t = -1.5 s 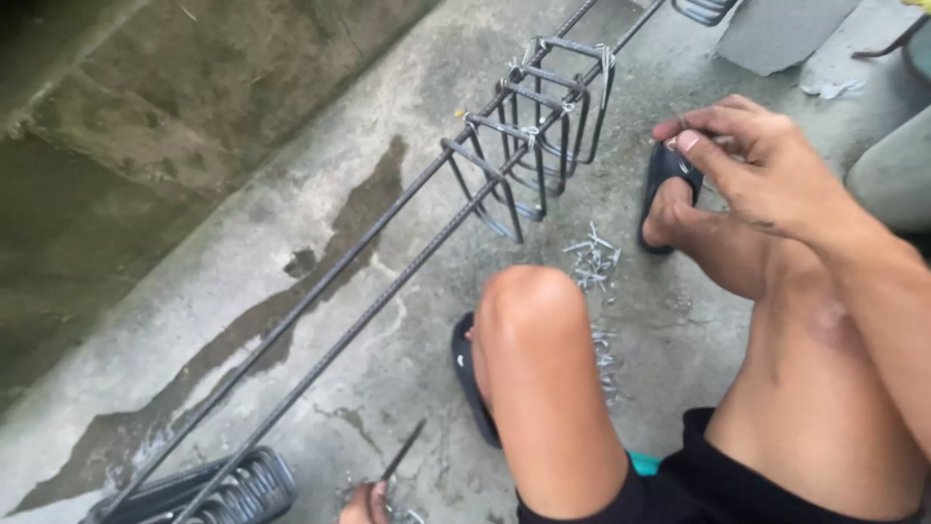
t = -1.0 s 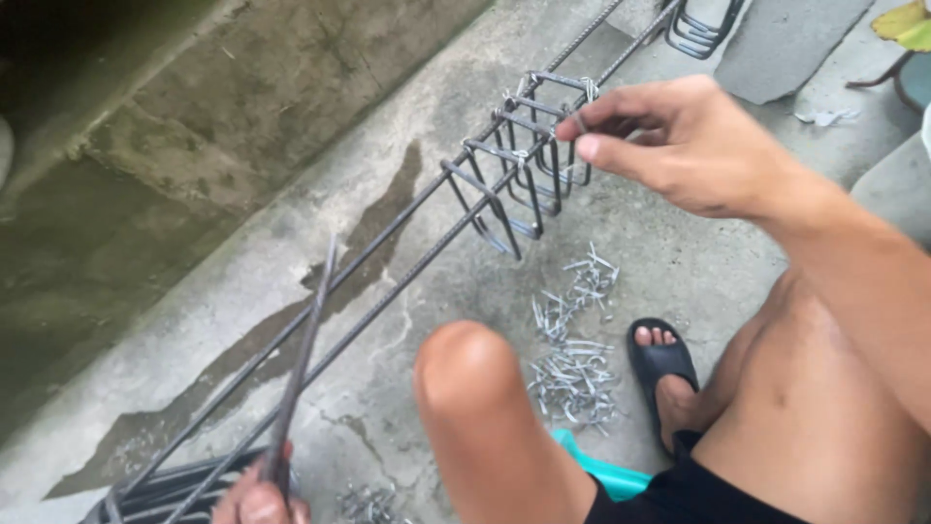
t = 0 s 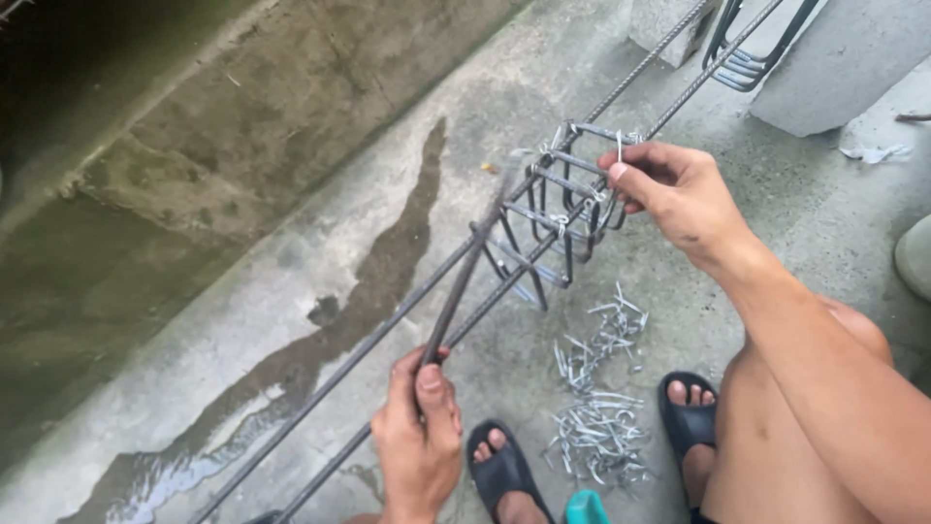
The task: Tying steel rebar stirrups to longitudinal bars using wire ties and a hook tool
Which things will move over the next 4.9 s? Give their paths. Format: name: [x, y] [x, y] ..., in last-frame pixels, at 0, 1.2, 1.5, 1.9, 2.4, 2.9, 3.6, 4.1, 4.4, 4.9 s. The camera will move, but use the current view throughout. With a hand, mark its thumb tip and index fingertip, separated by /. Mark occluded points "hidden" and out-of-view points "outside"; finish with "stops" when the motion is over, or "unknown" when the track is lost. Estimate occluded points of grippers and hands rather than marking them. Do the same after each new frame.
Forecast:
bent rebar hook tool: [454, 298] [458, 332] [458, 335] [461, 330] [462, 331] [458, 340] [452, 348] [496, 288] [488, 290] [476, 295]
short silver tie wire: [618, 151] [539, 202] [542, 215] [538, 220] [538, 217] [514, 283] [524, 264] [530, 263] [526, 263] [520, 261]
left hand: [435, 374]/[444, 358] [450, 392]/[442, 370] [451, 395]/[441, 373] [451, 389]/[442, 368] [454, 389]/[449, 372] [448, 396]/[448, 361] [428, 404]/[430, 370] [473, 343]/[464, 326] [502, 296]/[487, 303] [459, 328]/[440, 336]
right hand: [614, 171]/[603, 161] [542, 211]/[538, 214] [547, 224]/[543, 220] [537, 227]/[531, 231] [536, 221]/[530, 222] [528, 301]/[515, 286] [522, 309]/[514, 301] [518, 307]/[510, 298] [522, 306]/[522, 293] [521, 280]/[524, 271]

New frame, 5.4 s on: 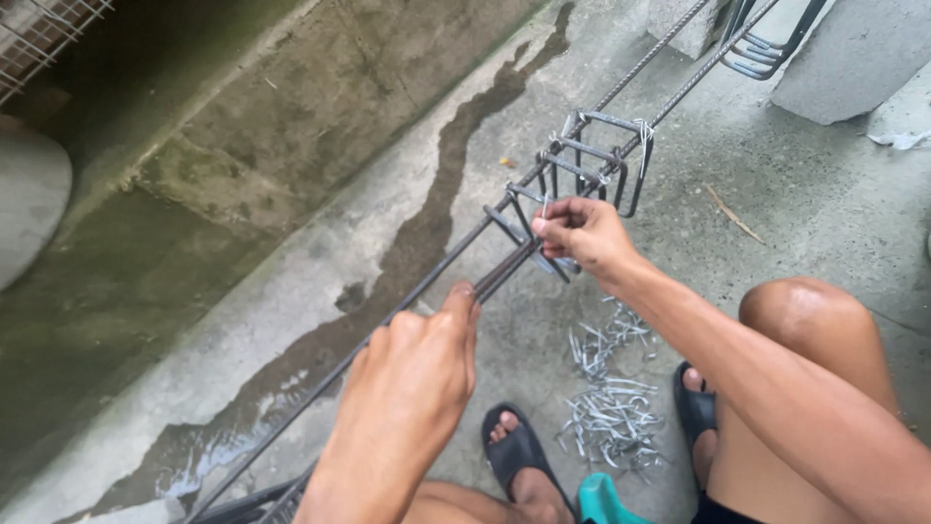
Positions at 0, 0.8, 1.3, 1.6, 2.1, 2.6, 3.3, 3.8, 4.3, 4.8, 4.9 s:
bent rebar hook tool: [480, 288] [505, 338] [477, 334] [487, 283] [507, 351] [454, 328] [414, 219] [377, 242] [456, 266] [495, 216] [481, 191]
short silver tie wire: [543, 214] [532, 215] [529, 216] [525, 223] [525, 224] [525, 216] [522, 224] [515, 226] stops
rectangular steel stirrup: [524, 243] [528, 242] [526, 250] [525, 252] [527, 243] [538, 249] [509, 237] [502, 248] [502, 246] [538, 269] [535, 267]
left hand: [466, 323]/[459, 313] [502, 401]/[482, 359] [471, 381]/[456, 337] [469, 318]/[461, 307] [501, 435]/[488, 400] [433, 385]/[430, 319] [336, 245]/[374, 231] [243, 263]/[279, 274] [485, 347]/[447, 278] [562, 247]/[518, 202] [542, 197]/[506, 173]
right hand: [538, 229]/[538, 221] [530, 227]/[529, 240] [531, 240]/[528, 234] [526, 242]/[528, 243] [527, 236]/[529, 245] [528, 231]/[527, 240] [533, 272]/[522, 208] [531, 274]/[517, 210] [522, 275]/[511, 205] [527, 247]/[535, 247] [521, 276]/[526, 241]

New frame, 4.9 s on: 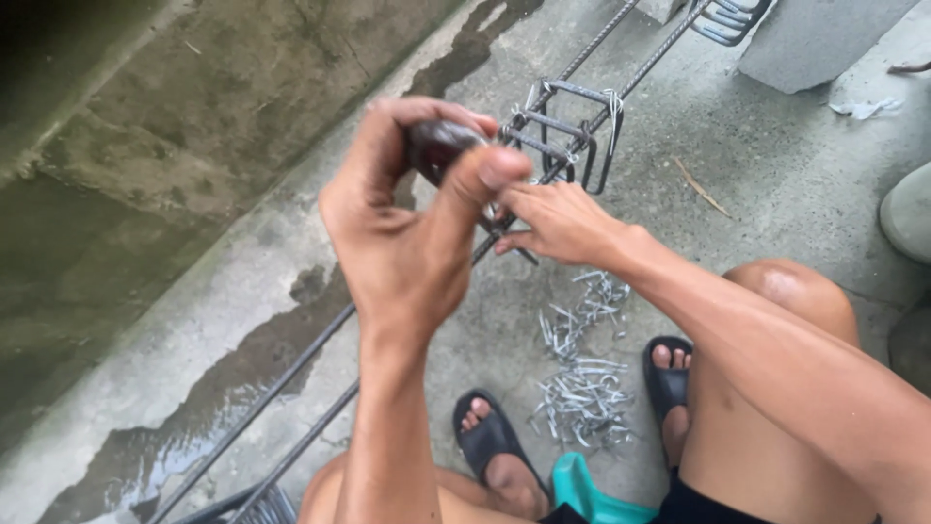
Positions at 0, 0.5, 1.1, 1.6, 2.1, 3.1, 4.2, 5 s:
bent rebar hook tool: [451, 154] [397, 154] [415, 166] [349, 212] [353, 285] [462, 367] [481, 367] [417, 333]
short silver tie wire: [488, 197] [487, 198] [472, 206] stops
rectangular steel stirrup: [515, 242] [481, 214] [480, 215] [475, 221] [474, 220] [475, 220] [476, 218] [477, 235]
left hand: [526, 160]/[481, 131] [342, 32]/[355, 71] [356, 46]/[370, 88] [240, 115]/[272, 143] [212, 240]/[252, 256] [325, 477]/[390, 408] [376, 498]/[371, 418] [392, 380]/[336, 305]
right hand: [500, 251]/[504, 213] [498, 250]/[480, 175] [507, 248]/[475, 193] [512, 252]/[474, 206] [509, 251]/[477, 213] [512, 259]/[474, 205] [500, 253]/[482, 210] [507, 256]/[475, 209]

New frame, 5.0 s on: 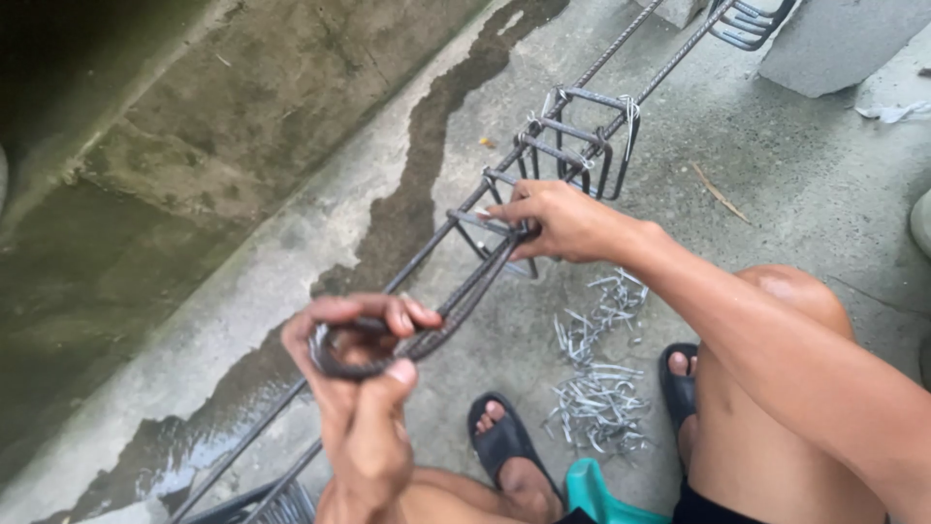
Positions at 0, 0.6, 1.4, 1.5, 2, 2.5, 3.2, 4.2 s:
bent rebar hook tool: [429, 335] [374, 321] [376, 343] [379, 345] [475, 354] [586, 352] [606, 303] [372, 352]
short silver tie wire: [487, 217] [498, 222] [501, 219] [504, 220] [503, 217] [484, 224] [482, 224] [499, 237]
left hand: [404, 380]/[352, 306] [276, 293]/[285, 273] [220, 340]/[289, 339] [234, 361]/[281, 326] [444, 459]/[447, 413] [672, 485]/[715, 437] [719, 399]/[695, 367] [183, 334]/[252, 350]
right hand: [520, 261]/[488, 215] [523, 259]/[505, 222] [520, 257]/[507, 220] [529, 257]/[502, 222] [533, 247]/[499, 218] [514, 247]/[488, 221] [515, 246]/[486, 219] [525, 260]/[499, 231]

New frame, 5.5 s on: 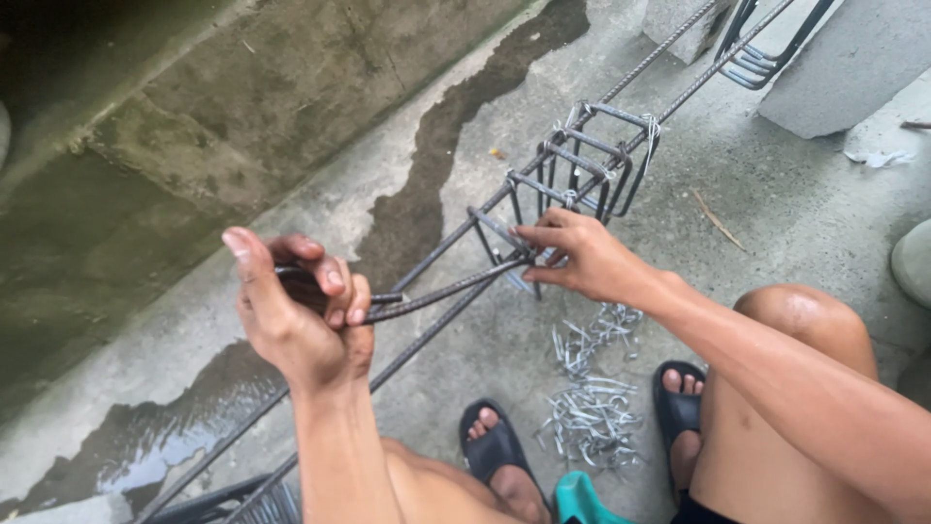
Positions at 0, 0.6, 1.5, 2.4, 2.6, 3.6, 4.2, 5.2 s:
bent rebar hook tool: [386, 310] [445, 322] [456, 337] [444, 325] [418, 341] [434, 291] [464, 299] [467, 297]
short silver tie wire: [522, 250] [523, 245] [519, 237] [528, 234] [532, 246] [544, 241] stops
left hand: [220, 248]/[307, 256] [369, 343]/[358, 326] [399, 391]/[382, 317] [379, 313]/[328, 283] [310, 322]/[288, 311] [421, 289]/[446, 282] [436, 283]/[460, 284] [447, 281]/[474, 292]
right hand: [528, 278]/[510, 234] [534, 266]/[507, 231] [537, 264]/[509, 227] [532, 264]/[513, 227] [527, 276]/[509, 203] [525, 237]/[529, 232] [532, 238]/[533, 232] [525, 242]/[535, 238]

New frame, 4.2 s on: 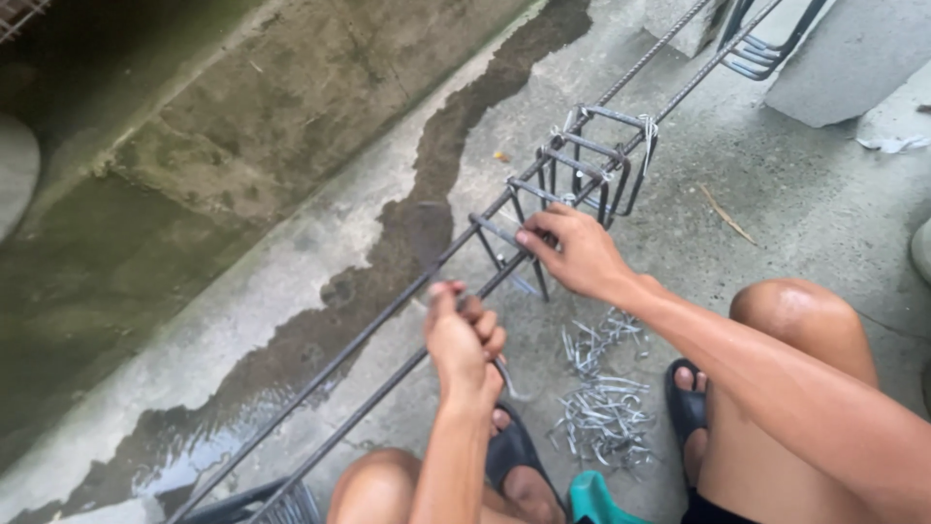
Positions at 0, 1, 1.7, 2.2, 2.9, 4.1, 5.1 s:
bent rebar hook tool: [458, 303] [461, 301] [511, 368] [523, 366] [519, 353] [446, 266] [421, 268]
left hand: [430, 288]/[453, 289] [442, 286]/[468, 296] [504, 382]/[536, 393] [508, 364]/[536, 382] [505, 361]/[539, 376] [360, 237]/[454, 266] [285, 267]/[402, 225]

